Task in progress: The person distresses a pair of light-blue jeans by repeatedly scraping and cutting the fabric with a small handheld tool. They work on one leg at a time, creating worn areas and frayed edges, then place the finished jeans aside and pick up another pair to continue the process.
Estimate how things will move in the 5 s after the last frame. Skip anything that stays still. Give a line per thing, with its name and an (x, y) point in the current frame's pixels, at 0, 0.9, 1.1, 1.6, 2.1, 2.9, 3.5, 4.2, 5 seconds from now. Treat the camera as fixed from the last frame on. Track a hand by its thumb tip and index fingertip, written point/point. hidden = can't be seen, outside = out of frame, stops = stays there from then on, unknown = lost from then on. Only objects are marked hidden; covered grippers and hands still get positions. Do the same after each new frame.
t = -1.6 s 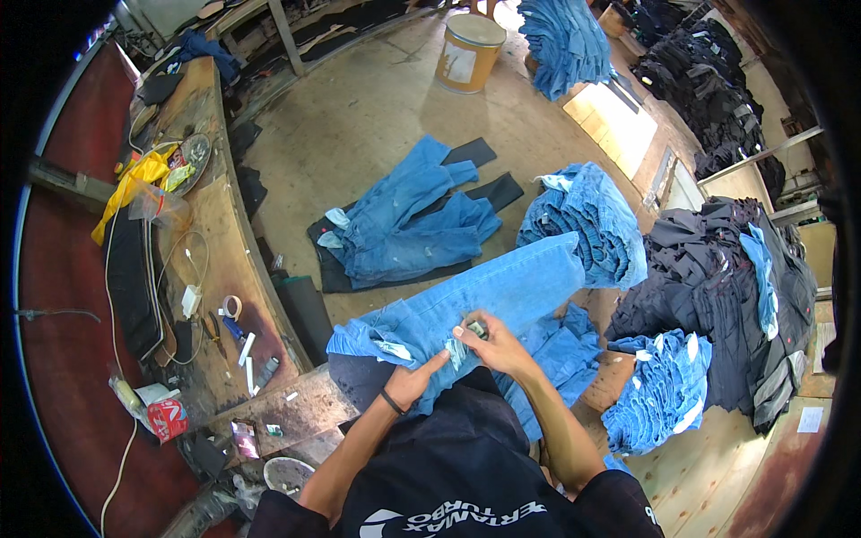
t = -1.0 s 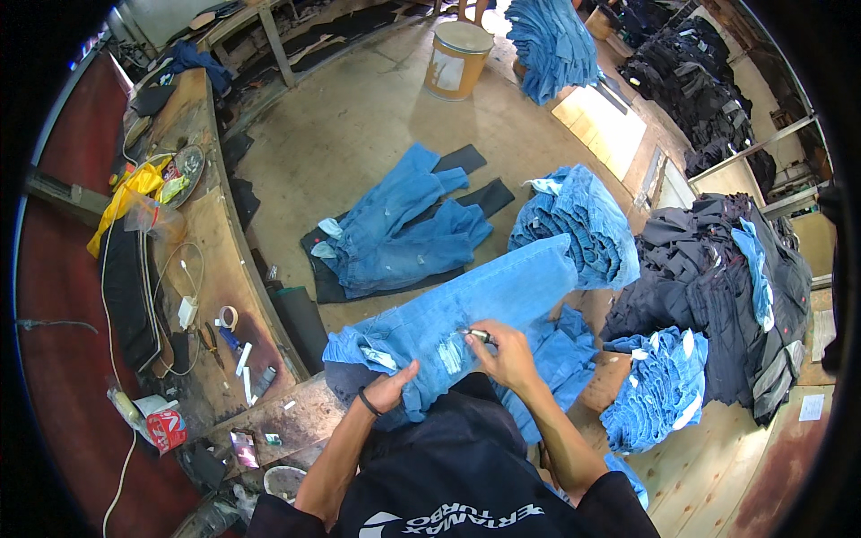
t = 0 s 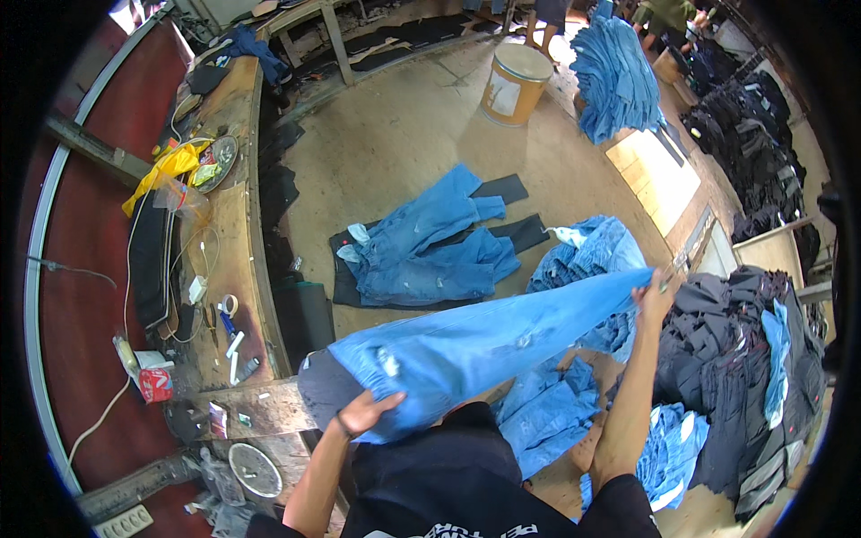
light-blue jeans: (478, 343) (454, 358) (405, 377) (392, 368) (394, 370) (403, 379) (395, 374) stops
small light-gray rotary tool: (665, 282) (518, 347) (442, 401) (344, 406) (261, 401) stops
dark gray-green rotary tool: (248, 370) (248, 370) (248, 370) (248, 370) (306, 382) (428, 394) (381, 428) (386, 416) (376, 417)
left hand: (400, 394)/(409, 387) (404, 399)/(400, 388) (327, 418)/(324, 409) (362, 417)/(359, 403) (363, 418)/(356, 401) (406, 321)/(388, 341) (414, 308)/(397, 322) (413, 310)/(392, 320) (412, 313)/(393, 314)
right hand: (660, 269)/(651, 279) (512, 348)/(516, 341) (443, 396)/(446, 389) (313, 388)/(299, 376) (264, 390)/(249, 376) (420, 399)/(429, 384) (383, 430)/(385, 408) (383, 420)/(392, 401) (381, 415)/(378, 394)

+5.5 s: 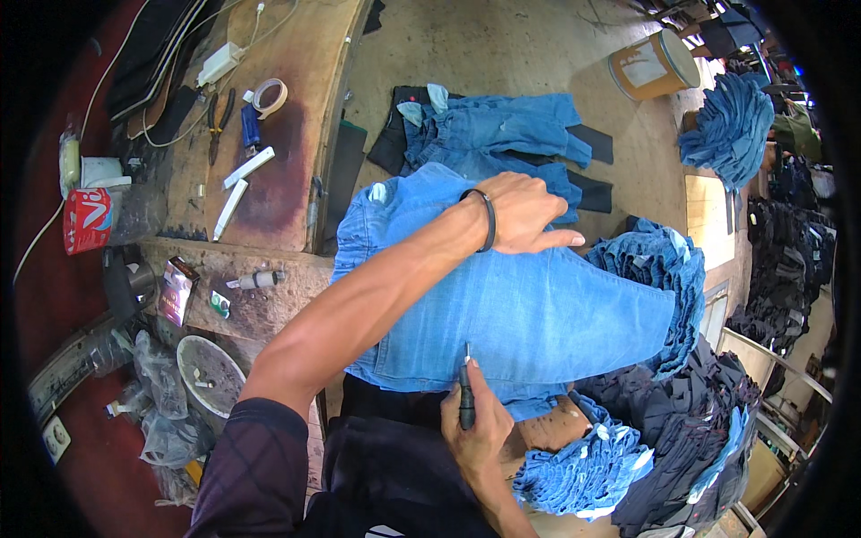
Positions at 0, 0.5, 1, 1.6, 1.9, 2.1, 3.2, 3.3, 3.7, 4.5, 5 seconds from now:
dark gray-green rotary tool: (465, 394) (476, 366) (479, 370) (482, 381) (478, 369) (472, 394) (480, 368) (478, 382) (485, 369) (482, 376) (494, 382)
left hand: (576, 244)/(534, 222) (577, 238)/(533, 222) (575, 237)/(533, 223) (575, 234)/(532, 221) (575, 234)/(532, 221) (574, 233)/(531, 221) (573, 231)/(528, 220) stops
right hand: (455, 391)/(474, 364) (466, 359)/(484, 332) (469, 363)/(486, 338) (467, 376)/(488, 352) (467, 361)/(486, 334) (463, 384)/(481, 357) (470, 364)/(490, 337) (467, 378)/(486, 350) (474, 360)/(495, 333) (472, 373)/(491, 346) (483, 376)/(510, 351)

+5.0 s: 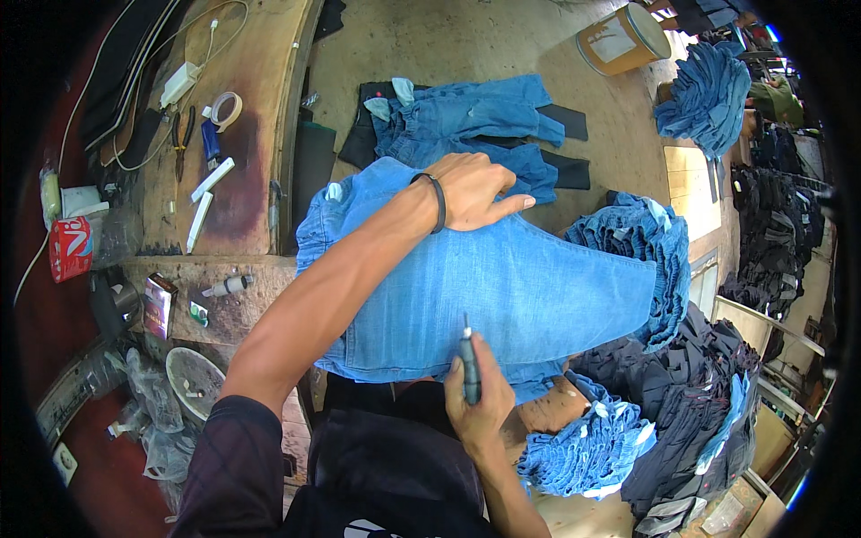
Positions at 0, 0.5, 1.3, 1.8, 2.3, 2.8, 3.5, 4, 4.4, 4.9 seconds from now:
dark gray-green rotary tool: (470, 367) (594, 302) (513, 348) (509, 339) (504, 380) (514, 335) (515, 335) (520, 335) (515, 375) (515, 354)
left hand: (530, 206)/(486, 200) (476, 327)/(460, 261) (524, 265)/(501, 250) (528, 250)/(495, 243) (532, 244)/(498, 239) (531, 244)/(498, 240) (528, 242)/(495, 237) stops
right hand: (458, 361)/(482, 334) (579, 300)/(603, 282) (498, 342)/(519, 316) (499, 334)/(515, 303) (493, 377)/(509, 347) (502, 329)/(519, 300) (504, 333)/(521, 304) (507, 330)/(526, 301) (504, 363)/(522, 336) (504, 350)/(522, 320)

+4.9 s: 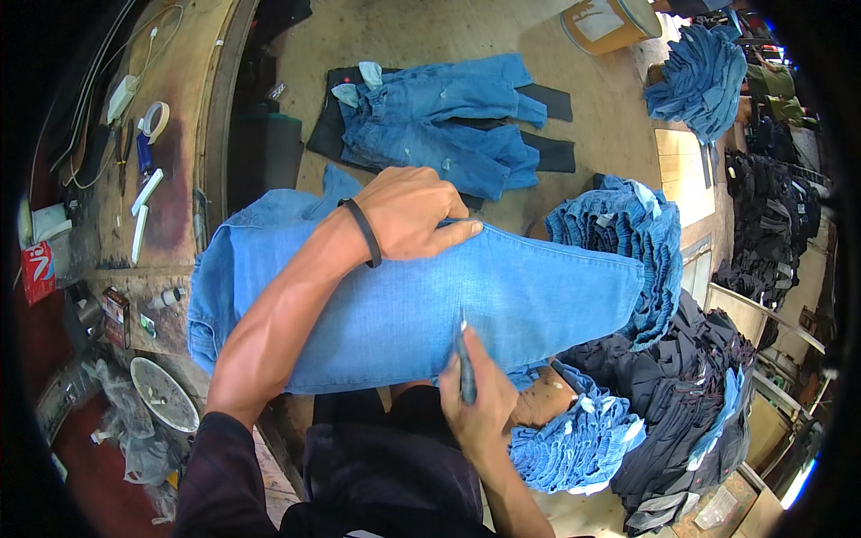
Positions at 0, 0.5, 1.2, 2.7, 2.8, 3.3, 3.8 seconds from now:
dark gray-green rotary tool: (465, 366) (473, 342) (465, 390) (481, 355) (481, 348) (475, 383) (486, 384)
right hand: (454, 360)/(472, 328) (460, 341)/(477, 311) (456, 380)/(472, 354) (466, 348)/(489, 317) (466, 338)/(489, 307) (464, 377)/(481, 347) (474, 380)/(498, 353)

